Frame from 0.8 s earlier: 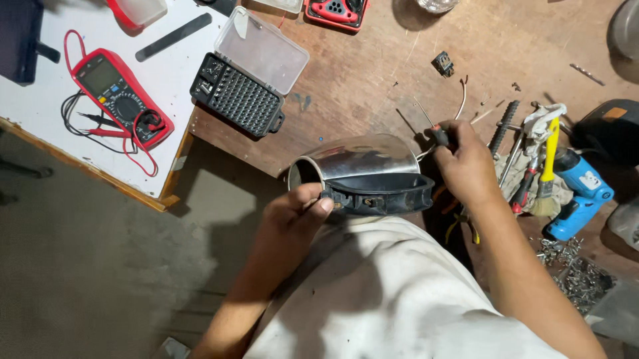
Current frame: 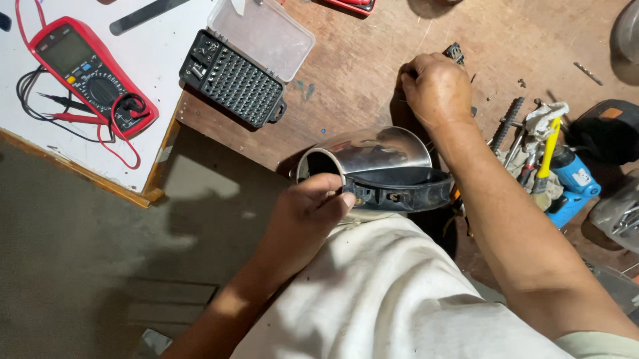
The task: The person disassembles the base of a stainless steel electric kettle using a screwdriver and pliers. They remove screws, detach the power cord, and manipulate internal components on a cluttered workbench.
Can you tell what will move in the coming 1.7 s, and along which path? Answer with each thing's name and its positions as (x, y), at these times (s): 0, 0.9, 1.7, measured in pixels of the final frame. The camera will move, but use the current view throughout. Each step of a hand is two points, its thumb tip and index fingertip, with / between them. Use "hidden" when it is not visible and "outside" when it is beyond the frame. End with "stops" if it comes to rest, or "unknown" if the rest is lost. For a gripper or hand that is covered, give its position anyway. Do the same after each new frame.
stainless steel electric kettle with black handle: (372, 174) (384, 182) (398, 184)
left hand: (345, 200)/(352, 201) (366, 212)/(368, 203) (389, 225)/(386, 224)
right hand: (405, 79)/(412, 70) (460, 222)/(466, 220) (412, 234)/(412, 228)

